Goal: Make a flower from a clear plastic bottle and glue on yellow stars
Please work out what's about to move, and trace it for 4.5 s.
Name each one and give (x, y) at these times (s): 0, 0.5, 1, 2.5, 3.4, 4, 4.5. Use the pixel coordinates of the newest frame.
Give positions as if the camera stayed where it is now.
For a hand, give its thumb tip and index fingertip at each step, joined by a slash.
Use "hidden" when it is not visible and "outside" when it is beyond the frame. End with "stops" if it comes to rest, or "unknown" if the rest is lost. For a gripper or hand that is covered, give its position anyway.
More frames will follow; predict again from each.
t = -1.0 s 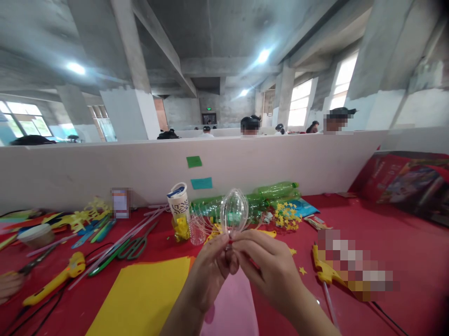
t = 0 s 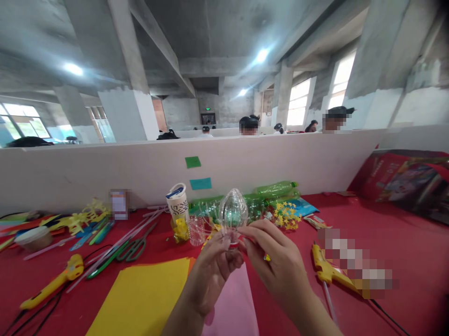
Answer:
left hand: (229, 241)/(233, 234) (235, 243)/(239, 235) (236, 245)/(239, 238) (236, 242)/(238, 239) (238, 243)/(240, 243) (229, 236)/(231, 234) (229, 237)/(232, 231)
right hand: (249, 242)/(236, 236) (248, 239)/(240, 233) (251, 238)/(241, 228) (250, 237)/(252, 211) (251, 237)/(275, 199) (239, 246)/(227, 241) (241, 246)/(231, 242)

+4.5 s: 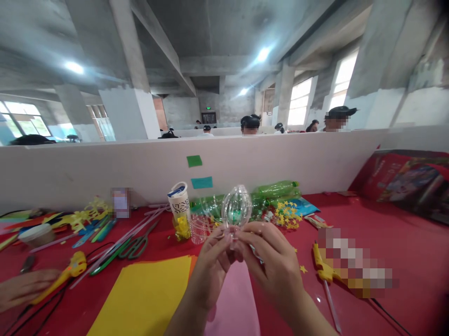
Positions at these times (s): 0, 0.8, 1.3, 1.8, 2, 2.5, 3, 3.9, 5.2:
clear plastic bottle flower: (235, 217) (237, 218) (239, 219) (243, 221) (242, 221) (239, 221) (241, 222) (232, 218) (239, 222)
left hand: (231, 235)/(234, 229) (233, 236)/(237, 236) (237, 238)/(240, 236) (237, 239)/(240, 237) (237, 238)/(239, 237) (235, 236)/(240, 237) (237, 238)/(242, 237) (233, 238)/(235, 235) (239, 241)/(242, 239)
right hand: (244, 244)/(234, 239) (252, 237)/(240, 229) (251, 233)/(245, 227) (255, 234)/(244, 223) (255, 235)/(247, 234) (251, 237)/(245, 240) (250, 241)/(244, 217) (248, 249)/(240, 221) (251, 235)/(245, 227)

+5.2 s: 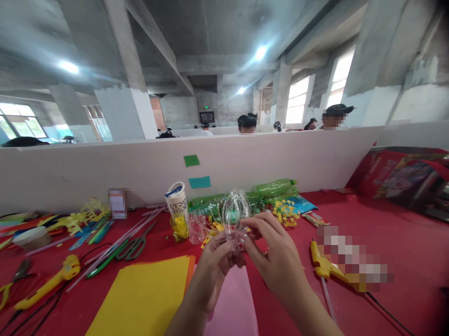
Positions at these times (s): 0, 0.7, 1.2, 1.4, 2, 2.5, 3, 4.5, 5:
clear plastic bottle flower: (235, 221) (238, 223) (237, 222) (235, 219) (234, 219) (224, 215) (228, 216) (233, 220) (231, 218)
left hand: (235, 240)/(238, 239) (239, 241)/(244, 242) (238, 241)/(241, 237) (238, 241)/(241, 237) (231, 236)/(233, 236) (222, 231)/(226, 229) (228, 236)/(229, 233) (234, 240)/(239, 236) (227, 235)/(230, 235)
right hand: (247, 234)/(241, 227) (250, 232)/(250, 239) (251, 230)/(246, 226) (249, 230)/(244, 224) (248, 236)/(241, 237) (236, 246)/(227, 252) (239, 244)/(232, 250) (245, 237)/(239, 227) (242, 244)/(235, 248)

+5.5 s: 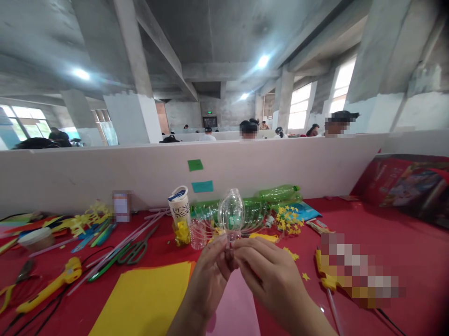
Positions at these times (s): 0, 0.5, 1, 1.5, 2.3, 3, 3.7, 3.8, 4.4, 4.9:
clear plastic bottle flower: (231, 220) (235, 223) (240, 225) (240, 226) (235, 222) (230, 225) (219, 227) (226, 230) (231, 227) (228, 242)
left hand: (226, 240)/(229, 241) (231, 243)/(235, 246) (236, 247)/(241, 246) (235, 245)/(236, 245) (231, 243)/(234, 243) (234, 243)/(232, 226) (224, 238)/(221, 221) (226, 239)/(224, 222) (232, 241)/(230, 225) (235, 257)/(231, 239)
right hand: (239, 259)/(232, 263) (255, 250)/(244, 241) (253, 242)/(246, 236) (253, 247)/(246, 250) (263, 251)/(250, 252) (263, 232)/(259, 244) (249, 232)/(246, 233) (250, 232)/(247, 232) (281, 223)/(284, 243) (256, 252)/(253, 252)

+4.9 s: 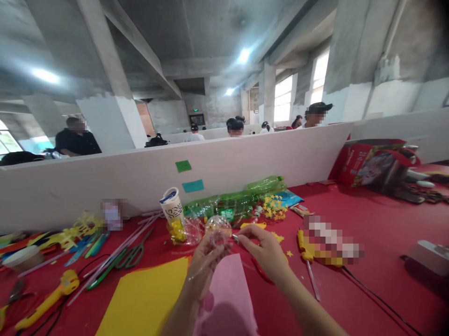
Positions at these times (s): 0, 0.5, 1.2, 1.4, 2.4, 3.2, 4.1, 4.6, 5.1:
clear plastic bottle flower: (217, 232) (215, 233) (209, 221) (215, 214) (209, 215) (209, 215) (223, 219) stops
left hand: (224, 244)/(220, 230) (220, 245)/(218, 231) (214, 233)/(212, 223) (218, 227)/(218, 220) (214, 228)/(213, 218) (215, 231)/(214, 221) (226, 236)/(225, 227) stops
right hand: (241, 237)/(239, 238) (243, 237)/(244, 234) (254, 220)/(255, 235) (245, 216)/(242, 214) (240, 235)/(234, 239) (225, 261)/(203, 255) (232, 232)/(228, 235) stops

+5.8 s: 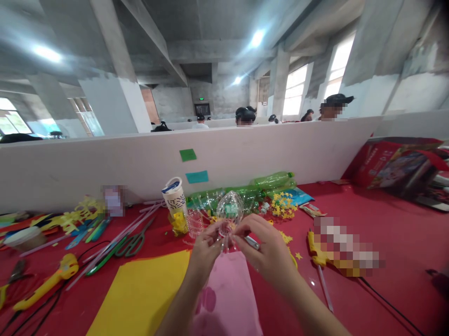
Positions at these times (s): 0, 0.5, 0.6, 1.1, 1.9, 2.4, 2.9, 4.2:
right hand: (239, 235)/(237, 242) (240, 233)/(236, 231) (240, 232)/(237, 234) (237, 242)/(232, 251) (237, 241)/(232, 247) (238, 244)/(232, 247) (262, 237)/(252, 237) (236, 246)/(228, 253)

